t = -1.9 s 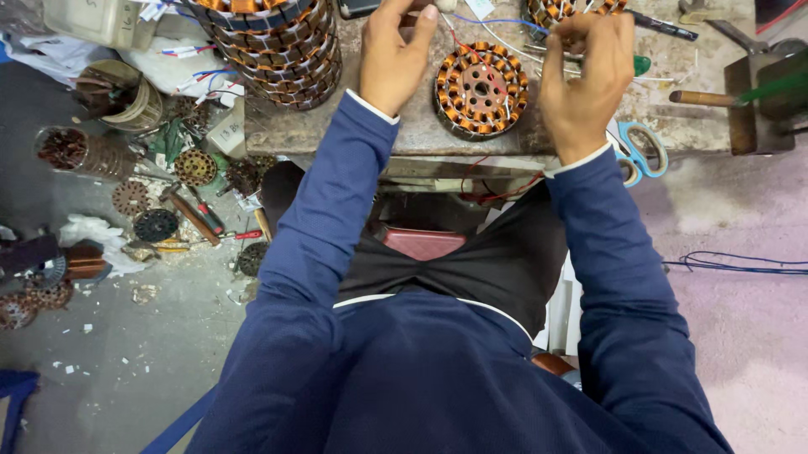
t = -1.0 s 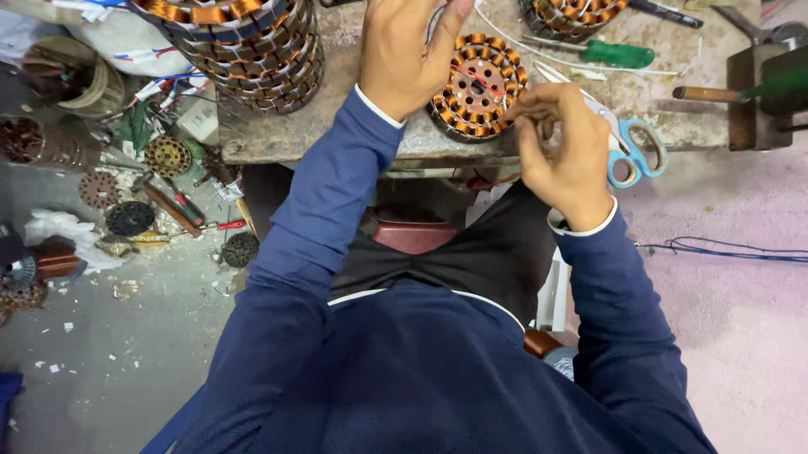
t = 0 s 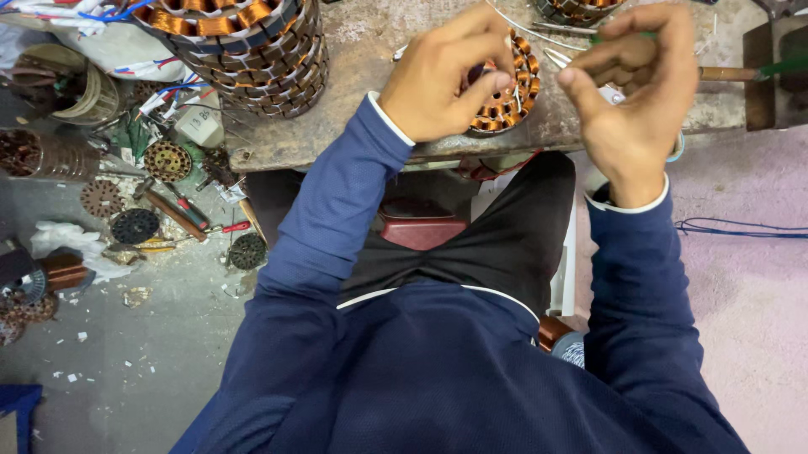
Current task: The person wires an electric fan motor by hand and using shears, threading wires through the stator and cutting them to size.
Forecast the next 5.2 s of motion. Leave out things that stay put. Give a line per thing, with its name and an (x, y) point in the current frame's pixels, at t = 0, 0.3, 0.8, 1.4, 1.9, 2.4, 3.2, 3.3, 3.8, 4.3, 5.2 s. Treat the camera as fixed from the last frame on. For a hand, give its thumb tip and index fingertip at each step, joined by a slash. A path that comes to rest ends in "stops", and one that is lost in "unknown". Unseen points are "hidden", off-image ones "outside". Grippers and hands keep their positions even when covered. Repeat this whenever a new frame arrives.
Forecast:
left hand: (503, 75)/(495, 61) (505, 84)/(504, 73) (505, 101)/(508, 87) (505, 107)/(508, 93) (505, 105)/(503, 96) (504, 106)/(505, 93) (509, 100)/(507, 93) (509, 100)/(507, 94) (511, 102)/(511, 93) (516, 102)/(515, 96) (518, 102)/(511, 92)
right hand: (568, 70)/(612, 39) (555, 139)/(551, 140) (548, 99)/(536, 78) (544, 85)/(549, 82) (540, 77)/(538, 80) (542, 88)/(546, 92) (551, 130)/(520, 104) (552, 127)/(522, 103) (555, 107)/(530, 100) (559, 97)/(560, 95) (537, 114)/(538, 104)

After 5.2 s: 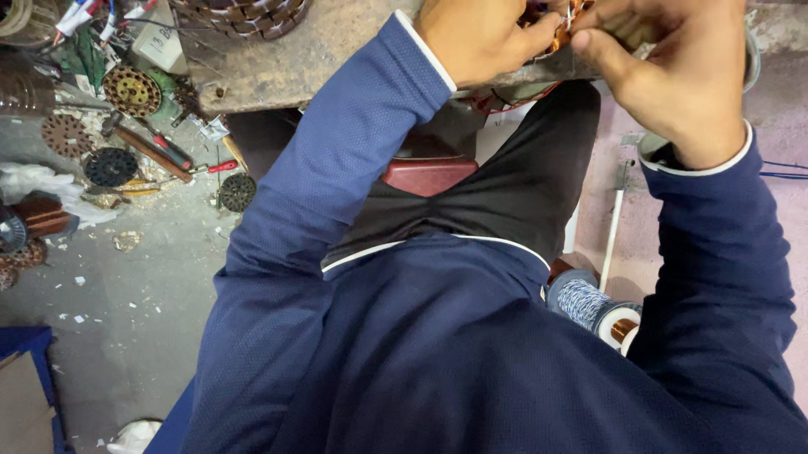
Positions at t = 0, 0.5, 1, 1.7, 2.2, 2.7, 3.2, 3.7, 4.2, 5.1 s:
copper-wound fan stator with lead wires: (555, 15) (564, 10) (556, 15) (556, 15) (560, 11) (557, 7) (554, 9) (562, 2) (566, 2) (562, 8)
left hand: (559, 25)/(549, 10) (558, 26)/(562, 12) (560, 25)/(557, 14) (559, 26)/(561, 12) (561, 24)/(561, 14) (560, 21)/(559, 7) (560, 20)/(562, 6) (561, 24)/(560, 8) (559, 34)/(559, 14) (560, 43)/(563, 22)
right hand: (585, 41)/(589, 27) (599, 39)/(599, 36) (604, 6)/(609, 5) (605, 15)/(607, 9) (611, 27)/(613, 22) (602, 19)/(603, 15) (600, 17)/(597, 10) (588, 28)/(594, 23) (590, 44)/(599, 40) (596, 35)/(605, 31)

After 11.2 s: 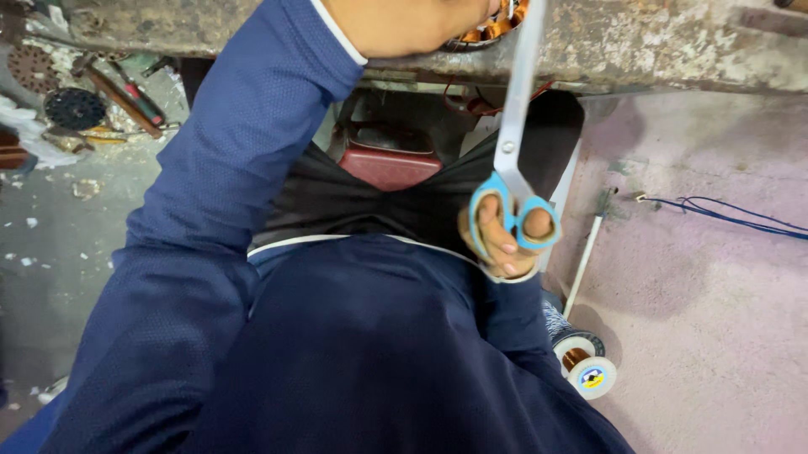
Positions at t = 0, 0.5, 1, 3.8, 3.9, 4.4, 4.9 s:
blue-handled scissors: (509, 151) (680, 38) hidden (664, 86) stops
right hand: (543, 216)/(475, 210) (692, 96)/(711, 75) outside (445, 84)/(417, 43) (474, 64)/(448, 13) (529, 40)/(509, 18) (540, 36)/(525, 27)

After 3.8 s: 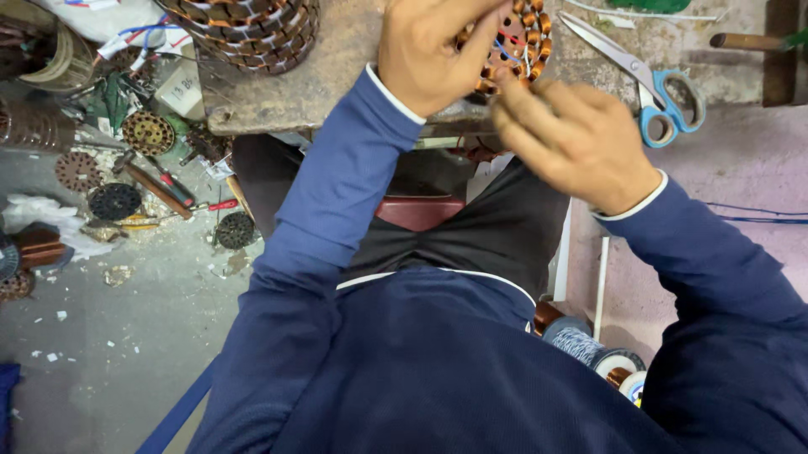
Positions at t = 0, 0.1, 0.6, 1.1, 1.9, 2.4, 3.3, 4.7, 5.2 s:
copper-wound fan stator with lead wires: (510, 45) (508, 47) (497, 29) (528, 68) (520, 86) (519, 91) (532, 90) (513, 95) (522, 92)
left hand: (499, 9)/(502, 0) (503, 28)/(507, 9) (516, 92)/(531, 68) (513, 90)/(522, 78) (515, 84)/(523, 74) (515, 93)/(527, 84) (520, 103)/(524, 93) unknown
right hand: (520, 128)/(501, 103) (540, 112)/(523, 80) (571, 91)/(559, 78) (575, 87)/(567, 82) (570, 99)/(561, 96) (568, 96)/(561, 94) (569, 96)/(566, 93) (577, 122)/(547, 106) (586, 109)/(565, 104)

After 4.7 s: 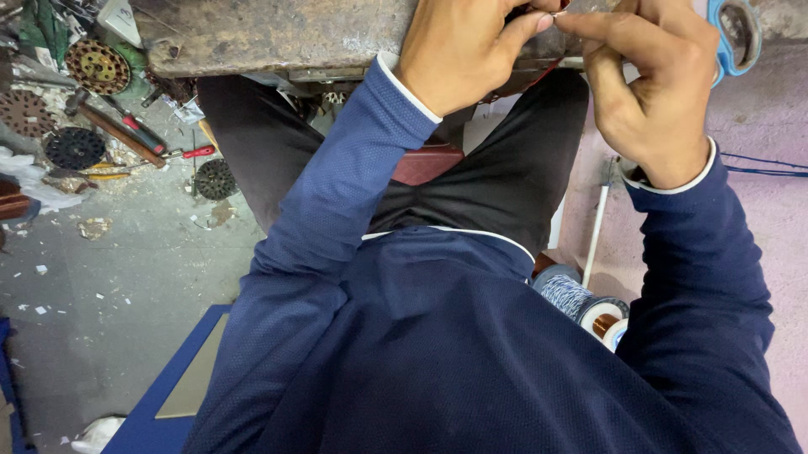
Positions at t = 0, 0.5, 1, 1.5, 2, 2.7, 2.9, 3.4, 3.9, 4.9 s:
copper-wound fan stator with lead wires: (530, 10) (542, 5) (555, 0) outside outside outside outside outside outside outside
right hand: (607, 46)/(573, 24) (621, 29)/(595, 22) (604, 23)/(606, 26) (586, 42)/(591, 44) (588, 44)/(592, 46) (608, 24)/(616, 23) (596, 37)/(603, 37) (592, 45)/(599, 44) (602, 28)/(609, 30) (590, 14)/(600, 20)

